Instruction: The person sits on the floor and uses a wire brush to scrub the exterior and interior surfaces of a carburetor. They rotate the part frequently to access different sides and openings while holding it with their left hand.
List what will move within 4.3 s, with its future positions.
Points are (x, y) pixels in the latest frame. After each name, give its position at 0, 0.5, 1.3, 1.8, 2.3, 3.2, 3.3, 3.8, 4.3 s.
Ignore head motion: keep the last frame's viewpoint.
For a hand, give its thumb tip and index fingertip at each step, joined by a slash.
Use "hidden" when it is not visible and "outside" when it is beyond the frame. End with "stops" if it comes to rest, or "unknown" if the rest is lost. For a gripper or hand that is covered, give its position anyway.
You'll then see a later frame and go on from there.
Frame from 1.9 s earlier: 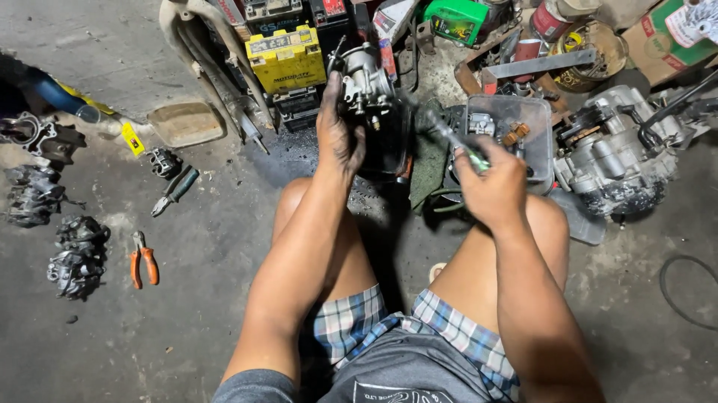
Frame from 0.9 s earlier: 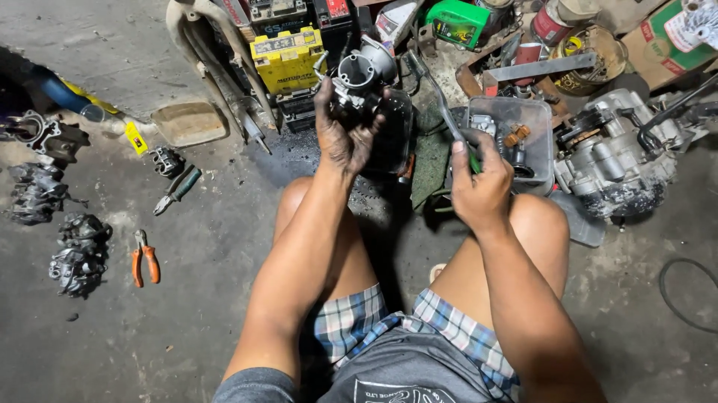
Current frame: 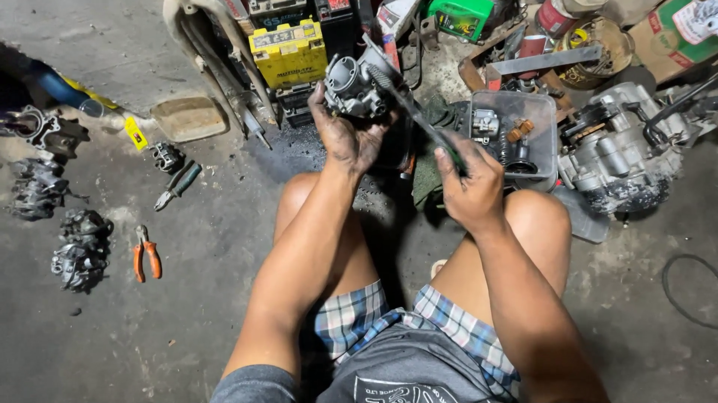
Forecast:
silver metal carburetor: (360, 83) (365, 85) (365, 77) (357, 71) (359, 78) (371, 85) (377, 91) stops
green-handled brush: (422, 121) (426, 117) (405, 142) (429, 123) (410, 164) (443, 120) (438, 120) (450, 125) (436, 125)
left hand: (314, 80)/(360, 69) (322, 77)/(363, 68) (332, 84)/(370, 68) (328, 83)/(351, 64) (319, 85)/(375, 69) (332, 84)/(382, 76) (340, 83)/(388, 78) (330, 78)/(385, 91) (334, 78)/(376, 77)
right hand: (442, 148)/(436, 135) (444, 149)/(438, 138) (427, 169)/(429, 152) (445, 157)/(445, 141) (424, 177)/(427, 167) (465, 145)/(468, 130) (462, 147)/(463, 131) (478, 144)/(474, 145) (460, 146)/(455, 148)

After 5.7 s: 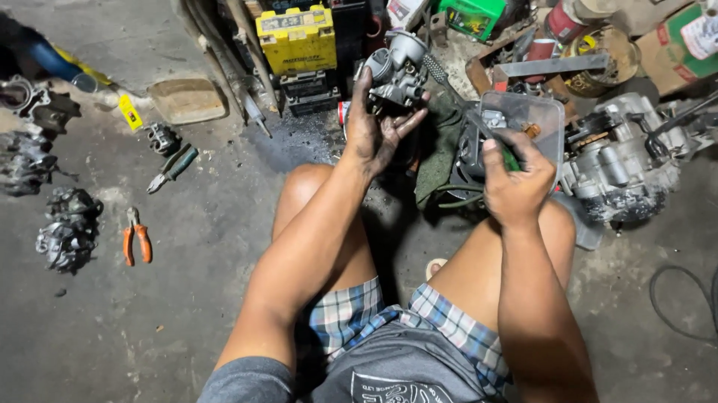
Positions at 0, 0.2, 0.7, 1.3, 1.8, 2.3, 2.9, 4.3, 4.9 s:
silver metal carburetor: (395, 74) (392, 73) (402, 79) (392, 84) (395, 87) (388, 75) (375, 70) (371, 72) (367, 62)
green-handled brush: (472, 115) (447, 124) (466, 120) (489, 115) (459, 122) (460, 140) (477, 116) (443, 147) (474, 113)
left hand: (366, 76)/(392, 64) (362, 83)/(375, 67) (380, 82)/(397, 72) (354, 75)/(408, 77) (359, 82)/(405, 75) (346, 79)/(412, 74) (335, 78)/(397, 66) (334, 83)/(403, 66) (328, 79)/(386, 55)
right hand: (493, 148)/(495, 135) (473, 152)/(475, 140) (493, 146)/(500, 131) (513, 148)/(510, 141) (481, 154)/(490, 139) (472, 153)/(483, 142) (495, 140)/(497, 134) (454, 160)/(458, 154) (486, 141)/(481, 148)

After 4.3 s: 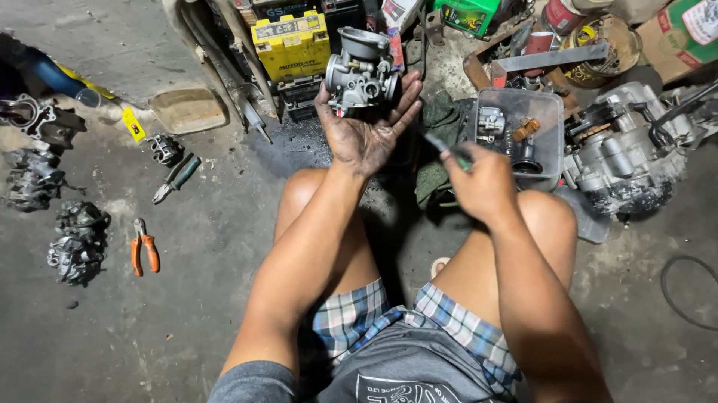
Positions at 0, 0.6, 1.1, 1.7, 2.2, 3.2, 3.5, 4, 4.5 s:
silver metal carburetor: (361, 72) (357, 61) (356, 62) (361, 61) (358, 60) (380, 70) (372, 65) (372, 63) (363, 61)
green-handled brush: (438, 144) (467, 109) (432, 124) (447, 114) (435, 116) (450, 131) (448, 125) (448, 123) (432, 131)
left hand: (325, 84)/(394, 64) (318, 81)/(376, 54) (322, 80)/(371, 55) (333, 86)/(359, 63) (349, 87)/(367, 58) (389, 107)/(362, 56) (355, 84)/(360, 82) (343, 77)/(378, 66) (339, 73)/(370, 55)
right hand: (449, 157)/(453, 151) (480, 137)/(476, 145) (457, 150)/(463, 147) (471, 145)/(470, 148) (444, 153)/(445, 162) (473, 149)/(475, 141) (490, 143)/(489, 149) (475, 143)/(467, 166) (464, 147)/(457, 173)

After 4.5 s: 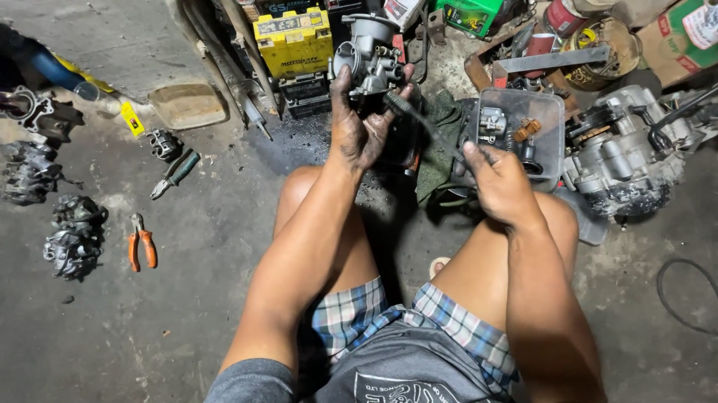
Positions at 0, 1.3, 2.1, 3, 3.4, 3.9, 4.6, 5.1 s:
silver metal carburetor: (368, 59) (368, 57) (404, 85) (402, 82) (418, 91) (421, 86) (395, 84) (398, 81)
green-handled brush: (435, 131) (469, 100) (472, 103) (478, 109) (460, 112) (472, 107) (477, 100) (411, 154)
left hand: (343, 71)/(374, 54) (367, 72)/(364, 86) (422, 112)/(392, 76) (425, 112)/(365, 50) (425, 128)/(386, 58) (419, 125)/(387, 57) (421, 108)/(358, 50) (417, 103)/(358, 50)
right hand: (467, 147)/(460, 174) (483, 135)/(481, 138) (485, 131)/(492, 116) (496, 141)/(497, 140) (482, 141)/(490, 133) (490, 139)/(499, 135) (490, 132)/(488, 131) (425, 165)/(434, 162)

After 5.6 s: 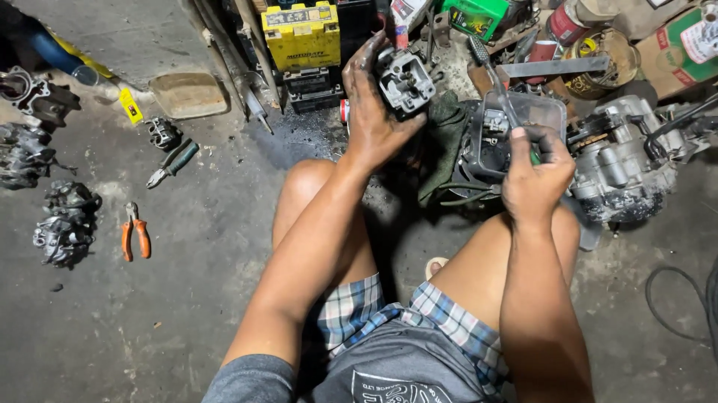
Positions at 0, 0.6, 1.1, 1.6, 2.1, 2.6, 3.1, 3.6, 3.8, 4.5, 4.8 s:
silver metal carburetor: (405, 83) (441, 118) (435, 113) (412, 96) (411, 97) (409, 98) (395, 88) (392, 77) (389, 81) (395, 89) (401, 95)
green-handled brush: (505, 98) (490, 109) (494, 108) (487, 111) (481, 113) (489, 108) (496, 122) (438, 142) (493, 107) (465, 114) (462, 118)
left hand: (431, 104)/(378, 44) (451, 143)/(442, 87) (456, 149)/(427, 83) (422, 123)/(383, 44) (406, 118)/(373, 39) (399, 111)/(371, 41) (364, 84)/(376, 70) (359, 66)/(389, 56) (376, 68)/(349, 74) (380, 73)/(358, 78) (385, 77)/(357, 82)
right hand: (519, 134)/(519, 135) (508, 142)/(512, 137) (513, 139)/(514, 137) (512, 141)/(513, 136) (506, 146)/(509, 141) (504, 138)/(505, 137) (499, 136)/(496, 141) (449, 152)/(460, 145) (506, 128)/(507, 133) (489, 140)/(495, 142) (484, 141)/(490, 141)

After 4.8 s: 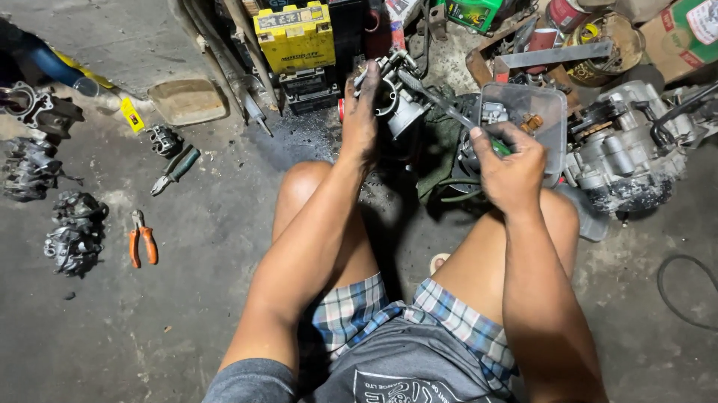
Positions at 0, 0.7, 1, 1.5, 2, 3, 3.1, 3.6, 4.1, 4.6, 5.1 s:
silver metal carburetor: (393, 93) (385, 85) (391, 92) (391, 93) (381, 89) (372, 86) (381, 85) (391, 81) (418, 93) (415, 92) (424, 100)
green-handled brush: (454, 113) (456, 117) (448, 117) (449, 125) (494, 102) (452, 115) (446, 146) (464, 120) (480, 102) (475, 113) (476, 110)
left hand: (373, 76)/(349, 82) (348, 74)/(355, 61) (364, 77)/(370, 58) (366, 76)/(361, 62) (337, 71)/(368, 62) (346, 86)/(343, 62) (352, 75)/(378, 63) (412, 113)/(358, 36) (403, 102)/(401, 56) (404, 99)/(400, 59) (406, 112)/(413, 67)
right hand: (478, 135)/(484, 135) (482, 142)/(485, 145) (471, 143)/(476, 144) (467, 146)/(473, 142) (515, 130)/(511, 136) (471, 133)/(472, 136) (452, 151)/(471, 140) (477, 133)/(477, 137) (503, 130)/(504, 130) (496, 140)/(506, 136) (494, 137)/(505, 138)

